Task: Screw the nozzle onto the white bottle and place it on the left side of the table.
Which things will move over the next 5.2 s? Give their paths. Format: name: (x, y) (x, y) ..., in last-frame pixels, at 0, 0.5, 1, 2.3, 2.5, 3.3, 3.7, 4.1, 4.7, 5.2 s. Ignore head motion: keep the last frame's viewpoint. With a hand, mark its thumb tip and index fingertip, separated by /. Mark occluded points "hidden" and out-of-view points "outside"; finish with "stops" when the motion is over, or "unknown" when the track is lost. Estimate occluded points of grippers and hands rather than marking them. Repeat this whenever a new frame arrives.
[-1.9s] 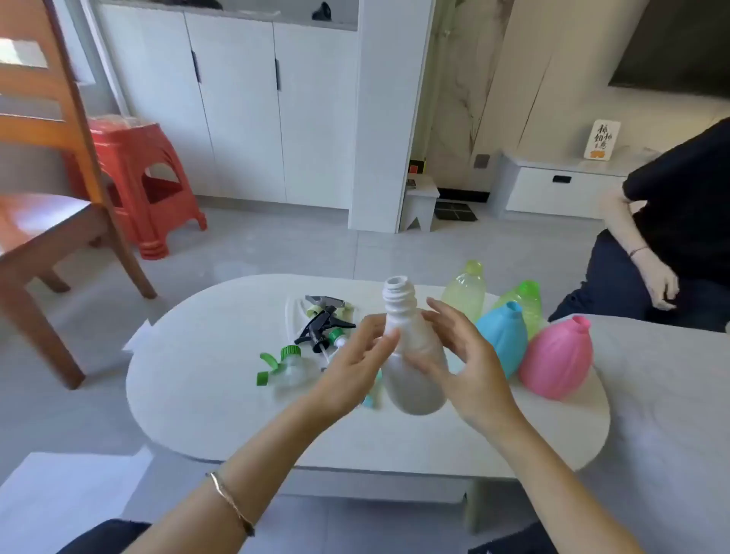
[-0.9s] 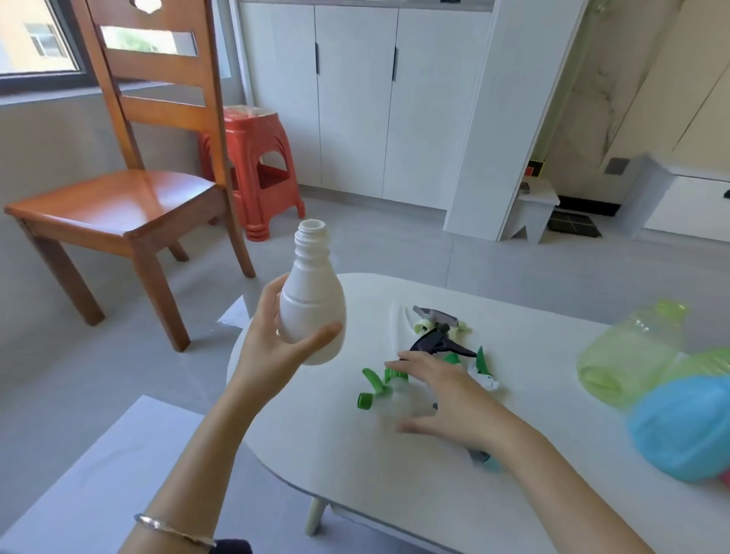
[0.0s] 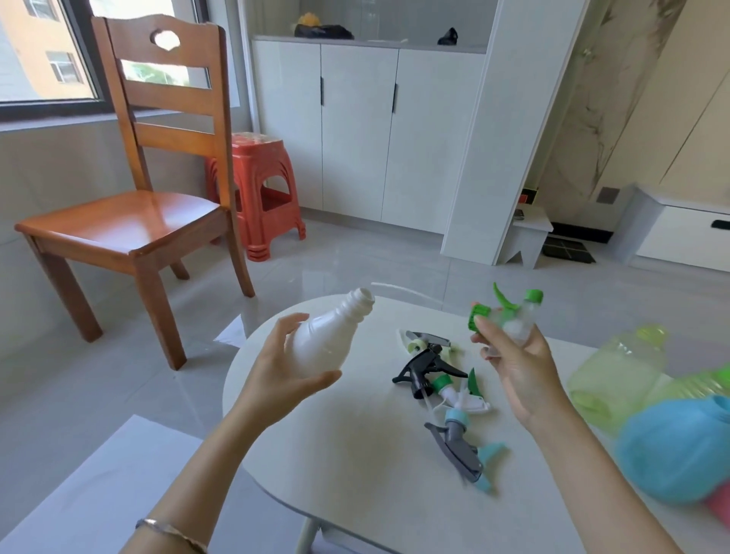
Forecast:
white bottle: (325, 339) (323, 338) (327, 341) (429, 353) (446, 339) (452, 352) (453, 358) (460, 351) stops
translucent white and green spray nozzle: (511, 320) (528, 320) (528, 319) (551, 327) (566, 321) (562, 319) (566, 315) (568, 318) (558, 312) (558, 304)
left hand: (338, 375)/(311, 317) (334, 374)/(308, 321) (333, 378)/(309, 322) (383, 316)/(402, 329) (423, 342)/(426, 321) (410, 329)/(422, 324) (426, 335)/(426, 334) (443, 350)/(423, 311) (429, 341)/(433, 334) (446, 375)/(428, 322)
right hand: (475, 321)/(486, 311) (502, 327)/(493, 313) (500, 326)/(489, 314) (516, 338)/(504, 335) (533, 321)/(525, 326) (528, 324)/(518, 326) (532, 321)/(517, 318) (538, 319)/(522, 318) (530, 318)/(520, 315) (538, 305)/(514, 301)

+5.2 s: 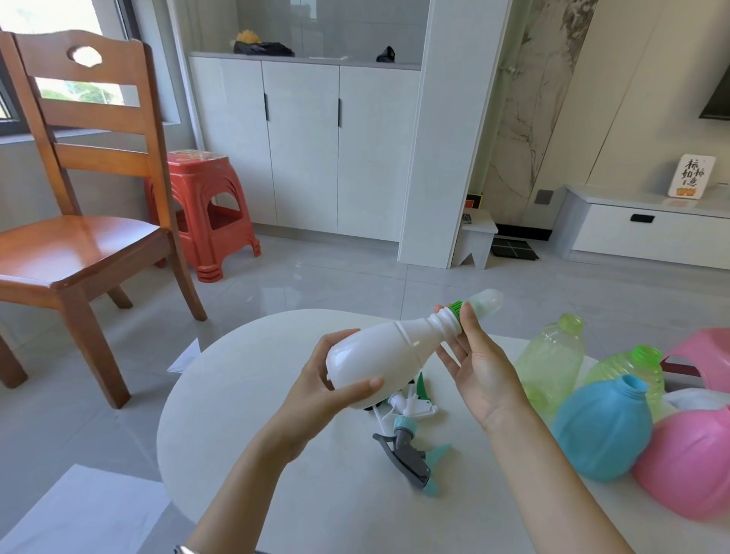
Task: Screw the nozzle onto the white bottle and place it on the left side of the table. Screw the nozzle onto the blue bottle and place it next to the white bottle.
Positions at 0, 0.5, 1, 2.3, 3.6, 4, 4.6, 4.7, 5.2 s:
white bottle: (384, 358) (380, 374) (357, 358) (237, 317) stops
translucent white and green spray nozzle: (479, 305) (451, 287) (431, 265) (240, 247) (226, 247) stops
blue bottle: (603, 427) (603, 427) (603, 427) (603, 427) (603, 427) (603, 427) (607, 431) (603, 434) (508, 385)
left hand: (380, 385)/(364, 333) (374, 398)/(380, 363) (356, 393)/(354, 340) (245, 346)/(234, 307) (383, 350)/(363, 316) (519, 395)/(484, 351) (574, 436)/(531, 375) (579, 446)/(535, 378) (521, 434)/(478, 346)
right hand: (464, 307)/(445, 305) (439, 309)/(416, 306) (418, 288)/(390, 287) (227, 329)/(248, 298) (441, 360)/(447, 325) (566, 393)/(581, 360) (573, 410)/(610, 368) (568, 418)/(602, 379) (503, 371)/(517, 347)

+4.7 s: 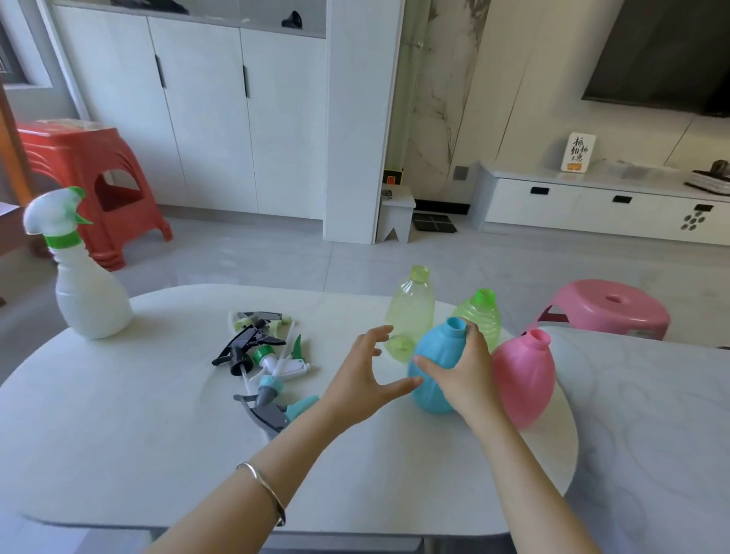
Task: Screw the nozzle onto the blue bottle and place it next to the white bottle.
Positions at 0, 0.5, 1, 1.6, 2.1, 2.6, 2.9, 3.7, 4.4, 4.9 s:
blue bottle: (437, 366) (333, 327) (129, 319) (119, 323) (141, 323) (184, 325) (195, 334) (211, 346) (233, 338) (228, 338)
grey and blue spray nozzle: (269, 411) (269, 411) (269, 411) (269, 411) (280, 378) (373, 336) (367, 338) (357, 340) (328, 316) (327, 299)
left hand: (418, 379)/(390, 326) (351, 371)/(323, 297) (166, 355)/(120, 297) (149, 360)/(121, 298) (170, 361)/(141, 296) (208, 365)/(176, 301) (213, 376)/(186, 306) (222, 391)/(209, 311) (214, 331)/(224, 309) (214, 317)/(241, 316)
right hand: (414, 356)/(445, 321) (330, 315)/(355, 294) (238, 333)/(252, 325) (219, 372)/(242, 357) (270, 392)/(264, 372) (384, 301)/(365, 298) (374, 307)/(356, 303) (353, 308)/(342, 305) (309, 316)/(316, 301) (305, 304)/(315, 297)

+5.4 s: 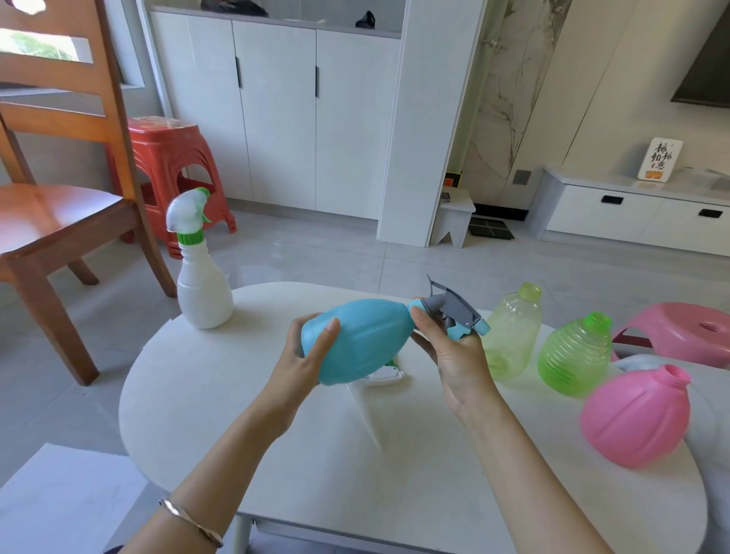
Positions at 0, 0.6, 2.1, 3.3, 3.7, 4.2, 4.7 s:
blue bottle: (358, 340) (356, 340) (348, 338) (221, 285) (249, 300) stops
grey and blue spray nozzle: (453, 312) (449, 314) (438, 307) (257, 213) (255, 236) (258, 238) (250, 236)
left hand: (342, 317)/(336, 311) (318, 313)/(354, 327) (344, 348)/(325, 314) (239, 321)/(203, 262) (211, 316)/(167, 282) (208, 309)/(172, 286) (247, 303)/(239, 293)
right hand: (413, 313)/(418, 299) (411, 311)/(414, 300) (405, 307)/(401, 297) (203, 297)/(231, 272) (234, 319)/(259, 276) (236, 320)/(261, 276) (320, 300)/(337, 270)

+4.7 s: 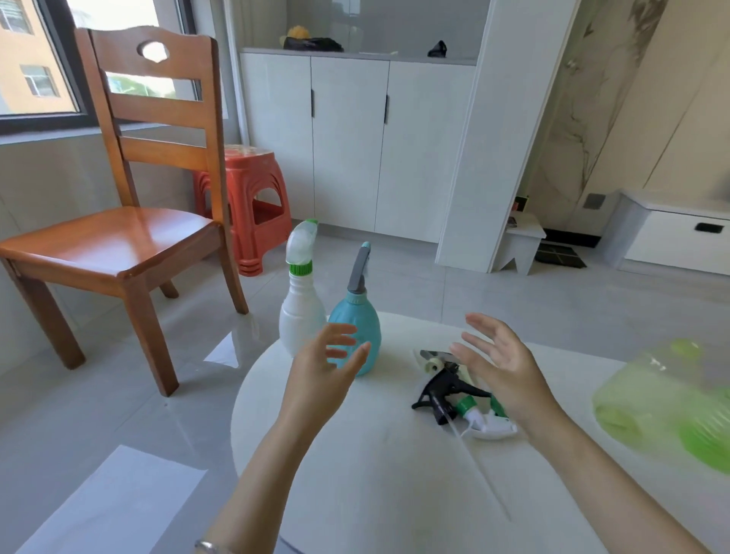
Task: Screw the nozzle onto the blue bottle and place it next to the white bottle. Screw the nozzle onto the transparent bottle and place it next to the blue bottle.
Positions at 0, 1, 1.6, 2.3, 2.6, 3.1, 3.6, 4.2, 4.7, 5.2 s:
transparent yellowish bottle: (644, 395) (626, 391) (453, 362) (360, 346) (371, 353) (381, 356) (414, 369) (421, 380) (422, 377) (462, 397)
grey and pale green spray nozzle: (437, 360) (437, 360) (437, 360) (437, 360) (454, 376) (447, 334) (628, 313) (685, 344) (680, 339) (578, 339)
left hand: (366, 342)/(356, 330) (541, 408)/(527, 378) (499, 403)/(467, 338) (392, 375)/(361, 323) (405, 382)/(369, 330) (413, 384)/(378, 333) (453, 406)/(415, 343) (458, 415)/(425, 358) (462, 411)/(426, 353) (503, 444)/(479, 368)
right hand: (454, 348)/(462, 312) (633, 380)/(673, 352) (529, 346)/(502, 332) (437, 381)/(432, 370) (448, 369)/(466, 381) (435, 330)/(439, 355) (600, 313)/(595, 317) (659, 335)/(648, 332) (655, 334)/(642, 331) (558, 352)/(533, 335)

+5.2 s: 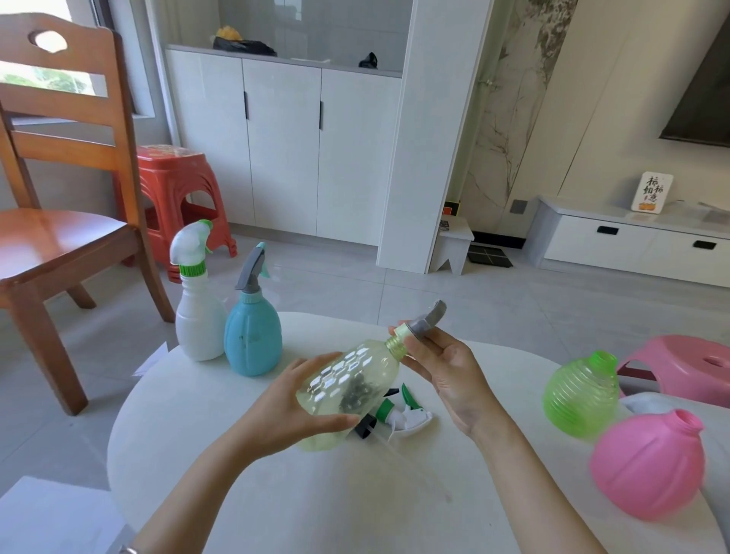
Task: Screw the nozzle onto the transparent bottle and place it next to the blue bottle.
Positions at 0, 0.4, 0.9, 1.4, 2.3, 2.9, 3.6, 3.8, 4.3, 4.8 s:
transparent yellowish bottle: (348, 386) (360, 377) (357, 369) (351, 361) (346, 368) (338, 362) (346, 371) (344, 359) (337, 359) (349, 367)
grey and pale green spray nozzle: (422, 323) (442, 306) (445, 317) (446, 321) (435, 318) (437, 319) (438, 325) (444, 324) (431, 310) (441, 318)
left hand: (358, 423)/(349, 355) (351, 384)/(342, 348) (316, 338)/(342, 350) (329, 359)/(325, 336) (313, 351)/(317, 339) (307, 340)/(316, 344) (307, 346)/(318, 353) (338, 387)/(312, 326) (314, 348)/(322, 344) (323, 352)/(330, 353)
right hand: (408, 335)/(395, 323) (418, 326)/(413, 307) (420, 328)/(411, 321) (427, 326)/(411, 325) (413, 333)/(400, 337) (405, 338)/(403, 335) (412, 343)/(409, 345) (416, 338)/(413, 340) (417, 330)/(404, 325) (411, 328)/(409, 338)

